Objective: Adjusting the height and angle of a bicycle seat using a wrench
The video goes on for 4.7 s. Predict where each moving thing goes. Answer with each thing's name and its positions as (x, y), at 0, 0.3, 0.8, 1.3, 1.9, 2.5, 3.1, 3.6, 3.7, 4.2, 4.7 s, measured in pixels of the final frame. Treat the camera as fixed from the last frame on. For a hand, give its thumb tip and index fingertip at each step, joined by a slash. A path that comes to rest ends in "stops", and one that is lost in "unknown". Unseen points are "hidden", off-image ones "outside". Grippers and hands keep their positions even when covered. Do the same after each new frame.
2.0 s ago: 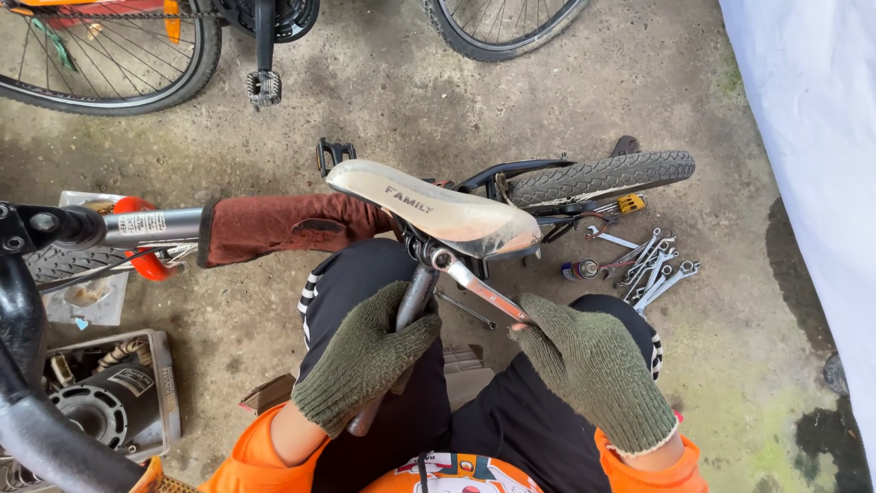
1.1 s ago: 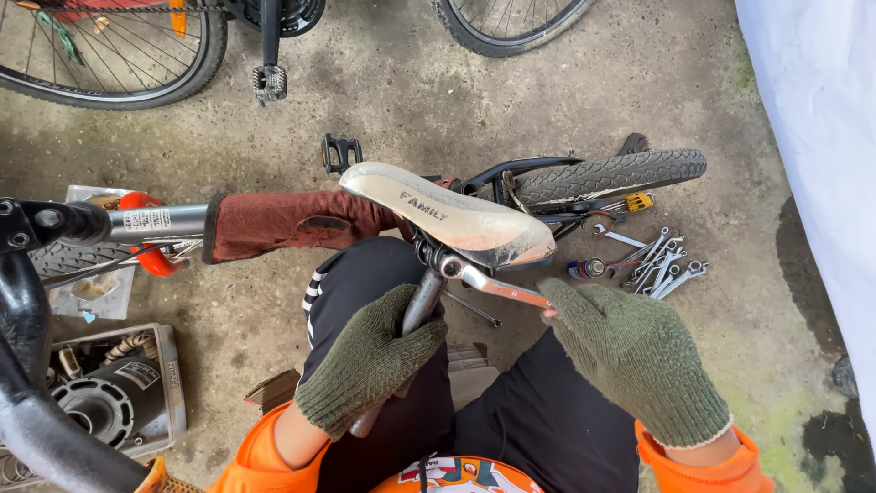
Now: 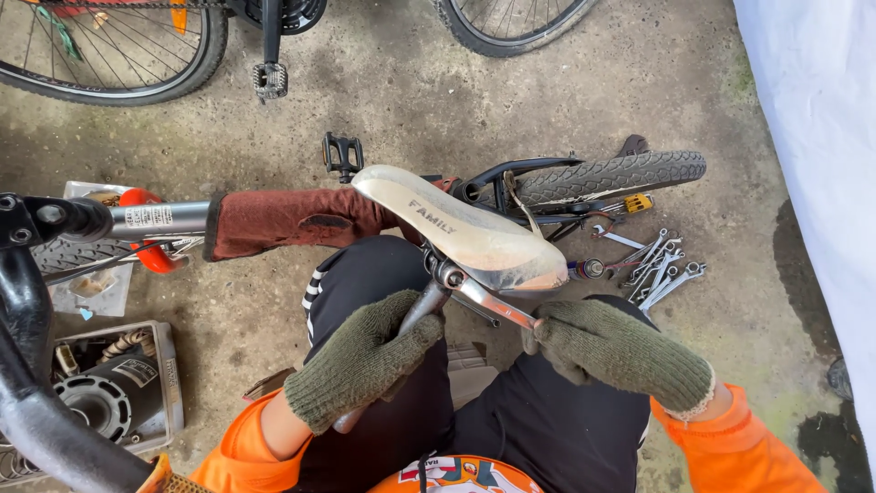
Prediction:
white bicycle saddle with metal seat post: (458, 238) (456, 239) (467, 247) (467, 235) (444, 232) (444, 229) (453, 236) (462, 261) (464, 268) (476, 271) (466, 247)
silver offset ring wrench: (516, 316) (514, 318) (506, 332) (486, 339) (471, 340) (505, 318) (512, 303) (499, 335) (498, 340) (492, 357) (473, 346)
left hand: (432, 331)/(431, 341) (428, 332)/(427, 338) (427, 330)/(427, 344) (437, 319)/(432, 338) (437, 329)/(430, 325) (436, 334)/(430, 329) (434, 342)/(429, 333) (422, 352)/(421, 343) (420, 355)/(420, 346) (423, 354)/(423, 349) (434, 335)/(432, 331)
right hand: (545, 325)/(533, 350) (553, 339)/(535, 321) (527, 347)/(522, 369) (494, 355)/(491, 384) (475, 358)/(469, 388) (527, 349)/(525, 335) (540, 317)/(539, 333) (537, 343)/(506, 338) (533, 347)/(502, 342) (497, 367)/(503, 397) (472, 358)/(470, 393)

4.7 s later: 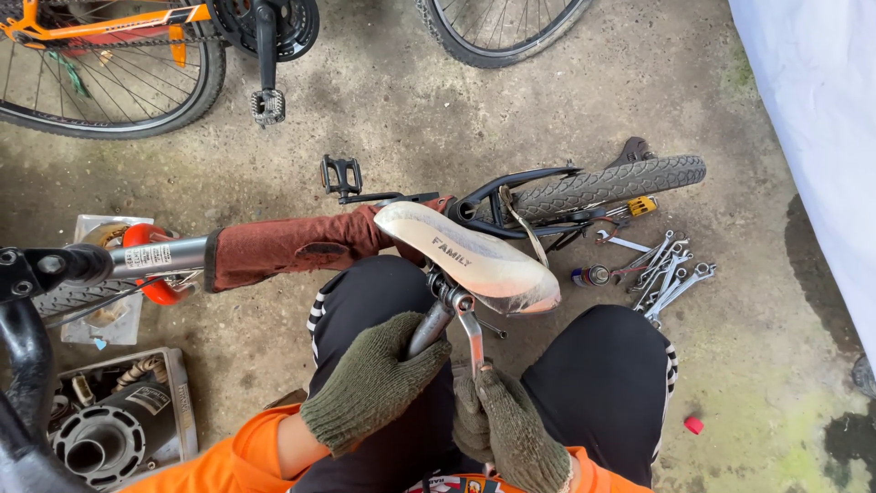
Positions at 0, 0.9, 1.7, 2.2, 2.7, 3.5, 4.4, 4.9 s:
white bicycle saddle with metal seat post: (465, 264) (426, 249) (454, 264) (454, 276) (471, 296) (473, 289) (447, 255) (457, 217)
silver offset ring wrench: (478, 362) (493, 367) (516, 329) (506, 338) (503, 362) (493, 377) (492, 346) (512, 355)
left hand: (438, 354)/(436, 349) (434, 349)/(430, 345) (436, 360)/(432, 345) (430, 371)/(420, 359) (420, 383)/(425, 368) (436, 375)/(432, 365) (445, 354)/(439, 344) (455, 312)/(459, 314)
right hand: (478, 374)/(477, 410) (507, 386)/(497, 390) (554, 346)/(531, 335) (540, 360)/(519, 347) (538, 361)/(506, 357) (499, 382)/(505, 415) (488, 360)/(484, 371) (501, 378)/(490, 376)

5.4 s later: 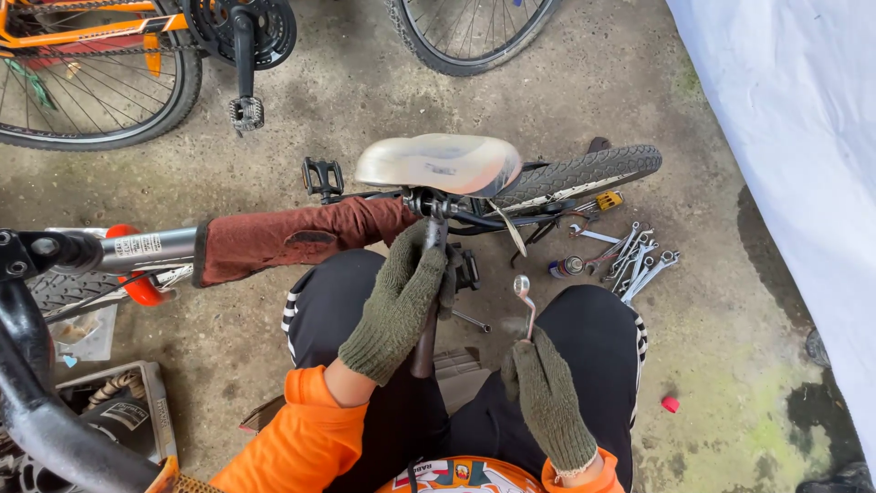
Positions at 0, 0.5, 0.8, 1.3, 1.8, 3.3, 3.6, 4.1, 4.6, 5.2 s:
white bicycle saddle with metal seat post: (438, 174) (425, 184) (428, 187) (448, 200) (450, 202) (461, 243) (431, 254) (414, 253) (423, 259) (435, 274)
silver offset ring wrench: (530, 330) (537, 314) (528, 316) (523, 284) (513, 274) (508, 344) (476, 349) (466, 357) (464, 363) (466, 376)
left hand: (437, 254)/(449, 233) (444, 273)/(424, 238) (445, 277)/(419, 240) (446, 286)/(437, 250) (448, 291)/(442, 257) (427, 322)/(444, 310) (391, 351)/(399, 312) (352, 400)/(359, 350) (357, 395)/(354, 360) (369, 397)/(369, 394)
right hand: (515, 347)/(508, 354) (530, 333)/(517, 311) (517, 353)/(519, 328) (516, 300)/(512, 273) (507, 281)/(511, 256) (517, 367)/(486, 368) (488, 368)/(458, 358) (477, 374)/(446, 361) (480, 385)/(462, 390) (479, 387)/(464, 410)

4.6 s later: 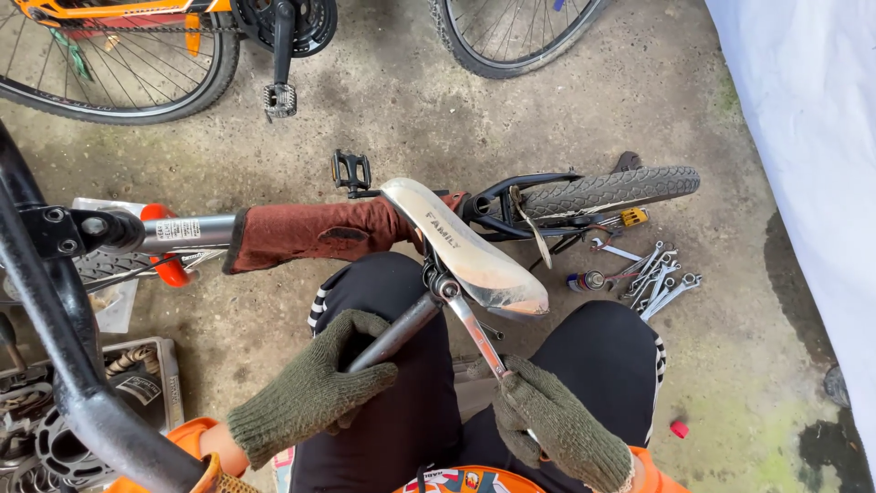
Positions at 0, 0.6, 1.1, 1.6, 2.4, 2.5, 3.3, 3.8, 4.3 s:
white bicycle saddle with metal seat post: (461, 252) (471, 268) (485, 291) (476, 268) (479, 200) (499, 192) (539, 198) (550, 203) (558, 210)
silver offset ring wrench: (491, 359) (491, 372) (491, 391) (484, 373) (514, 313) (534, 310) (560, 318) (598, 310) (612, 299)
left hand: (387, 380)/(386, 345) (400, 382)/(398, 379) (408, 392)/(402, 395) (424, 378)/(417, 379) (458, 333)/(451, 332) (472, 327)/(477, 306) (531, 277)/(531, 254) (534, 280)/(538, 247) (537, 281)/(544, 261)
right hand: (507, 382)/(487, 384) (504, 383)/(487, 405) (501, 411)/(489, 432) (491, 393)/(480, 414) (500, 351)/(508, 344) (520, 337)/(519, 324) (549, 335)/(556, 317) (600, 335)/(611, 314) (623, 331)/(626, 290)

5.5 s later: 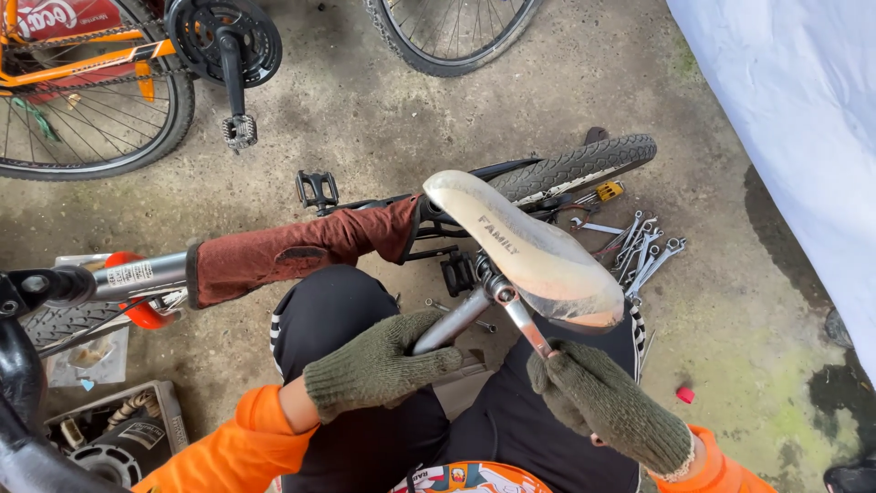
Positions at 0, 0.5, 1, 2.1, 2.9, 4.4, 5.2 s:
white bicycle saddle with metal seat post: (521, 255) (512, 282) (506, 275) (495, 228) (500, 234) (508, 241) (514, 250)
silver offset ring wrench: (541, 346) (535, 374) hidden (502, 341) (534, 333) (556, 323) (558, 321)
left hand: (454, 369)/(455, 352) (443, 380)/(451, 367) (447, 377)/(438, 377) (472, 344)/(464, 342) (467, 353)/(463, 341) (465, 361)/(464, 343) (471, 367)/(463, 350)
right hand: (549, 358)/(541, 388) (571, 404)/(546, 407) unknown

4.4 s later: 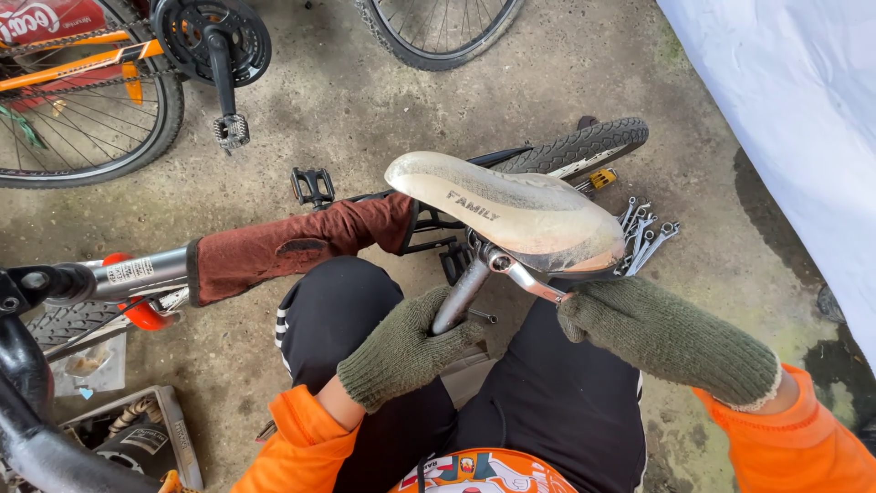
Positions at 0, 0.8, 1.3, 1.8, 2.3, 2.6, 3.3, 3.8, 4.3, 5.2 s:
white bicycle saddle with metal seat post: (505, 218) (512, 226) (499, 237) (500, 244) (507, 247) (502, 233) (502, 221) (464, 193) (476, 199) (497, 226)
silver offset ring wrench: (557, 296) (559, 295) (567, 326) (562, 336) (548, 345) (529, 338) (515, 331) (539, 317) (548, 289) (543, 314)
left hand: (469, 337)/(468, 321) (476, 342)/(466, 328) (451, 354)/(461, 337) (447, 357)/(456, 346) (457, 351)/(448, 355) (460, 338)/(450, 341) (465, 328)/(466, 311) (462, 309)/(452, 310) (463, 318)/(457, 314) (460, 326)/(471, 322)
right hand: (589, 325)/(585, 336) (580, 307)/(586, 330) (582, 327)/(570, 363) (598, 323)/(590, 322) (565, 356)/(559, 380) (538, 352)/(534, 381) (511, 345)/(497, 357) (530, 339)/(533, 318) (554, 311)/(561, 289) (555, 320)/(543, 349)

